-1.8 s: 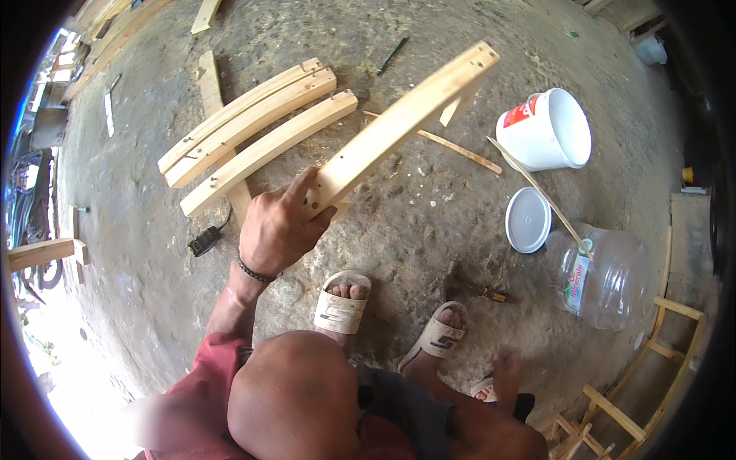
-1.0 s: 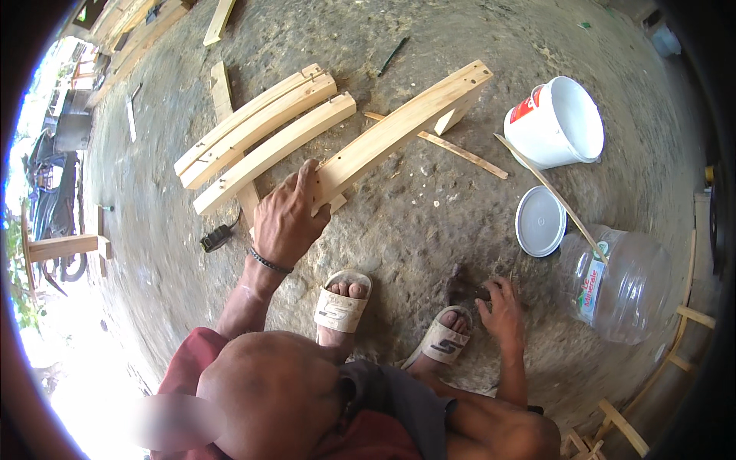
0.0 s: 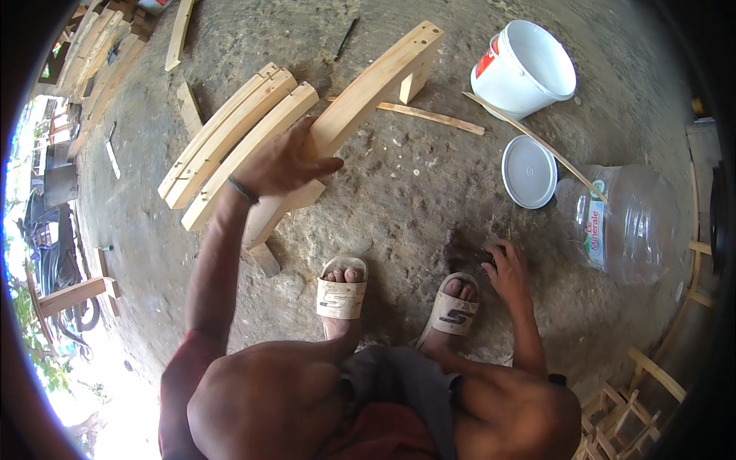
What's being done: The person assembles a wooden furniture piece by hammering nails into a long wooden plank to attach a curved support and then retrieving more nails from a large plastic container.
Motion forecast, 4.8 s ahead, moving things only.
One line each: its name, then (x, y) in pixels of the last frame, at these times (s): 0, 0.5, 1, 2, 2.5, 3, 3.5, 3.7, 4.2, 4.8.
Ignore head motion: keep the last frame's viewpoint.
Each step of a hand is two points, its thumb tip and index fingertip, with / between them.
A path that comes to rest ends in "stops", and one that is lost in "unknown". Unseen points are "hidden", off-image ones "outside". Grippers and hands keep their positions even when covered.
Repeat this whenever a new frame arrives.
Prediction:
curved wooden piece with two short legs: (345, 115) (392, 143) (388, 219) (375, 214) (382, 189) stops
claw hammer: (474, 255) (478, 256) (498, 284) (360, 192) (382, 169) (367, 171) (370, 166) (370, 169) (376, 167) (385, 178)
left hand: (341, 166)/(320, 126) (354, 200)/(341, 153) (369, 236)/(375, 200) (314, 220)/(313, 183) (330, 190)/(330, 153) (329, 189)/(332, 150) (326, 184)/(341, 146) (327, 185)/(342, 147) (328, 185)/(341, 146) (325, 194)/(337, 150)
right hand: (489, 268)/(493, 249) (488, 263)/(492, 250) (498, 283)/(503, 270) (388, 203)/(397, 198) (411, 185)/(416, 179) (394, 183)/(402, 177) (391, 179)/(402, 178) (396, 180)/(407, 179) (389, 175)/(403, 175) (405, 194)/(415, 192)

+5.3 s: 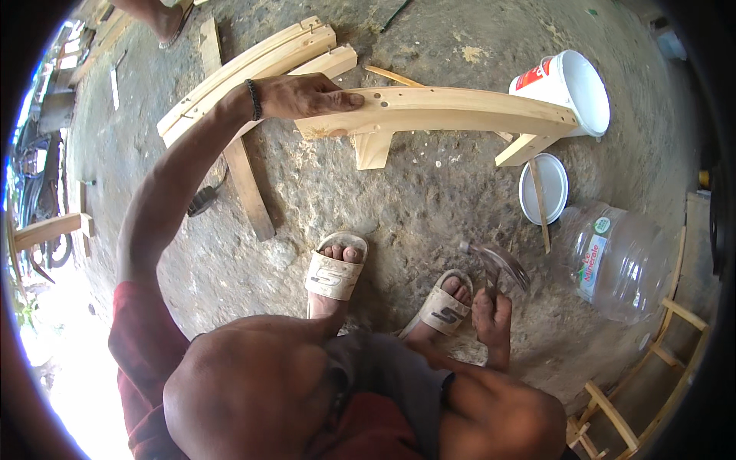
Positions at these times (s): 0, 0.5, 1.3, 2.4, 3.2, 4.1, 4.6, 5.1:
curved wooden piece with two short legs: (437, 109) (446, 101) (469, 100) (466, 115) (461, 108) (457, 190) (406, 194) (403, 190)
claw hammer: (493, 276) (452, 266) (443, 266) (446, 262) (447, 264) (453, 269) (440, 270) (454, 252)
left hand: (365, 110)/(345, 114) (358, 112)/(363, 71) (358, 116)/(396, 60) (346, 135)/(376, 83) (345, 134)/(370, 81) (357, 209)/(365, 184) (334, 166)/(353, 143) (329, 180)/(359, 131)
right hand: (478, 296)/(474, 302) (448, 281)/(455, 282) (443, 282)/(453, 277) (444, 279)/(454, 274) (443, 278)/(453, 275) (446, 283)/(455, 269) (444, 290)/(451, 273) (446, 268)/(452, 254)

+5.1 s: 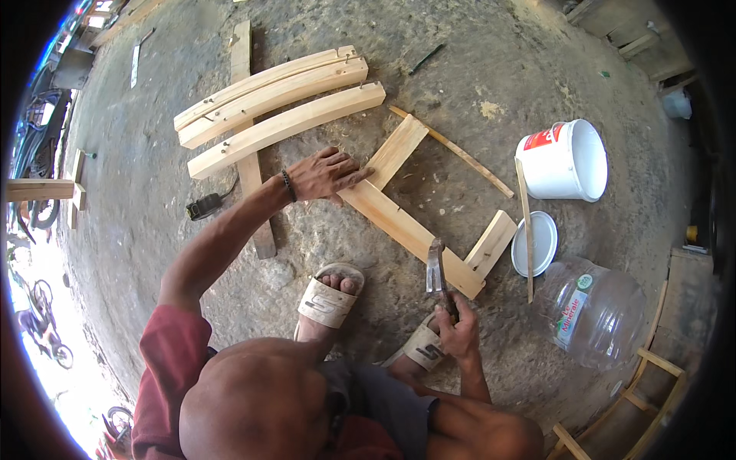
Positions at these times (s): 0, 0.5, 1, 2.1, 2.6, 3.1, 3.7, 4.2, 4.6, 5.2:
curved wooden piece with two short legs: (405, 230) (394, 220) (390, 219) (392, 202) (396, 201) (397, 203) (401, 204) (414, 215) (461, 169) (488, 165)
claw hammer: (445, 293) (426, 222) (411, 203) (417, 190) (410, 194) (424, 180) (422, 190) (465, 209) (535, 322) (452, 279)
left hand: (334, 209)/(372, 168) (338, 211)/(372, 166) (339, 209)/(372, 167) (345, 197)/(381, 154) (350, 196)/(385, 152) (347, 195)/(381, 153) (352, 193)/(384, 154) (352, 206)/(384, 160) (399, 160)/(378, 155) (404, 164)/(428, 115)
right hand: (436, 307)/(442, 295) (424, 244)/(426, 232) (411, 222)/(416, 216) (419, 207)/(426, 211) (413, 210)/(421, 215) (422, 198)/(427, 203) (424, 204)/(432, 209) (454, 227)/(453, 232) (530, 325)/(510, 326) (447, 297)/(456, 293)

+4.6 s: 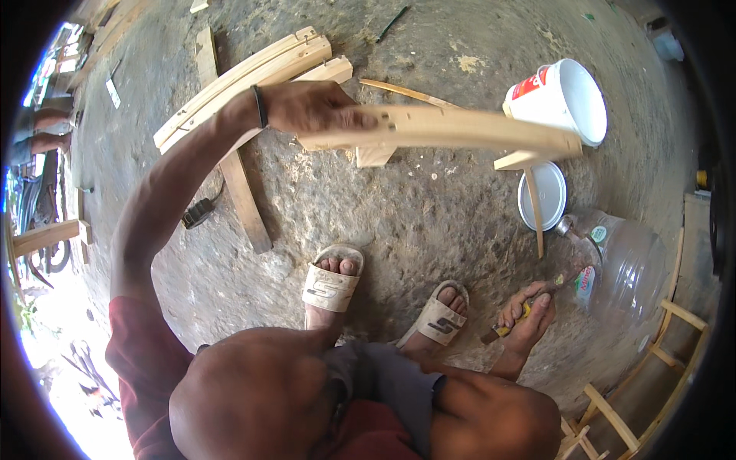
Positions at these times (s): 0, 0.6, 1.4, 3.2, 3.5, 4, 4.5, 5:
curved wooden piece with two short legs: (443, 129) (472, 120) (472, 112) (464, 115) (468, 126) (465, 132) (460, 131) (460, 139)
claw hammer: (550, 287) (459, 248) hidden hidden hidden hidden hidden hidden
left hand: (369, 129)/(354, 129) (380, 134)/(396, 78) (361, 128)/(371, 86) (349, 129)/(369, 81) (351, 141)/(368, 94) (353, 145)/(367, 102) (344, 146)/(370, 96) (344, 153)/(359, 110)
right hand: (544, 291)/(524, 294) (455, 267)/(466, 262) (341, 162)/(350, 110) (359, 136)/(363, 108) (365, 142)/(364, 119) (364, 145)/(368, 119) (350, 164)/(359, 126) (349, 164)/(363, 132)

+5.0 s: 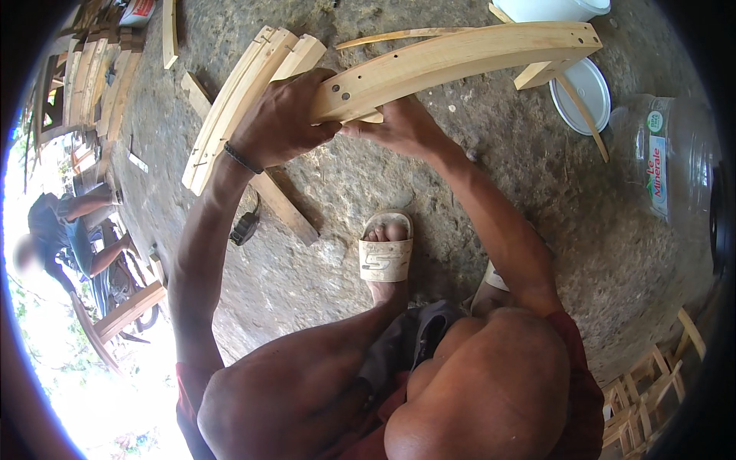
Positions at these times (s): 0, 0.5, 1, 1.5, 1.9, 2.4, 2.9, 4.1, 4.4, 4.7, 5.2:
curved wooden piece with two short legs: (449, 58) (454, 62) (456, 66) (449, 70) (450, 61) (463, 134) (465, 156) (453, 181) (452, 158) (427, 70) (439, 58)
claw hammer: hidden hidden hidden hidden hidden (498, 199) (512, 253) (397, 138) (468, 54) (606, 105) (513, 182)
left hand: (333, 123)/(329, 76) (338, 124)/(341, 82) (339, 131)/(339, 88) (338, 129)/(340, 88) (338, 119)/(340, 73) (354, 178)/(353, 124) (368, 191)/(365, 161) (393, 216)/(371, 187) (378, 187)/(366, 156) (353, 121)/(352, 77) (345, 112)/(334, 78)
right hand: (346, 131)/(349, 94) (349, 133)/(346, 104) (348, 138)/(346, 99) (338, 138)/(344, 98) (350, 135)/(353, 95) (506, 223)/(517, 201) (529, 265)/(529, 256) (426, 150)/(450, 172) (515, 85)/(497, 117) (629, 196)/(584, 174) (521, 251)/(530, 217)

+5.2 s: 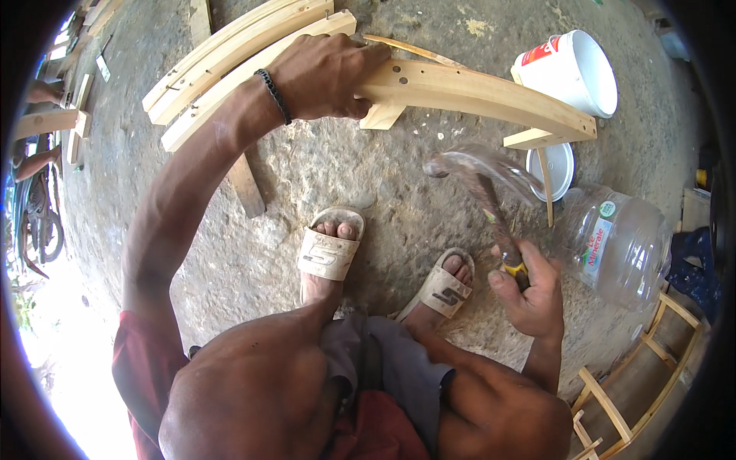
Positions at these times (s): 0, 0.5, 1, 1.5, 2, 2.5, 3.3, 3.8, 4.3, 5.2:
curved wooden piece with two short legs: (471, 92) (474, 68) (472, 68) (471, 71) (477, 78) (483, 81) (473, 134) (439, 186) (432, 190) (455, 154)
claw hammer: (495, 216) (434, 239) (428, 239) (429, 240) (428, 238) (429, 239) (421, 244) (507, 148) (445, 60) (562, 147)
left hand: (361, 97)/(369, 62) (374, 74)/(384, 30) (369, 69)/(381, 34) (371, 69)/(380, 35) (373, 69)/(379, 34) (368, 68)/(374, 37) (337, 138)/(366, 90) (343, 205)/(347, 169) (351, 192)/(349, 176) (354, 161)/(367, 131)
right hand: (488, 275)/(498, 249) (452, 258)/(458, 238) (447, 259)/(453, 239) (448, 259)/(454, 240) (448, 258)/(454, 240) (449, 260)/(453, 239) (430, 258)/(439, 245) (527, 205)/(505, 187) (480, 86)/(467, 108) (539, 208)/(533, 183)

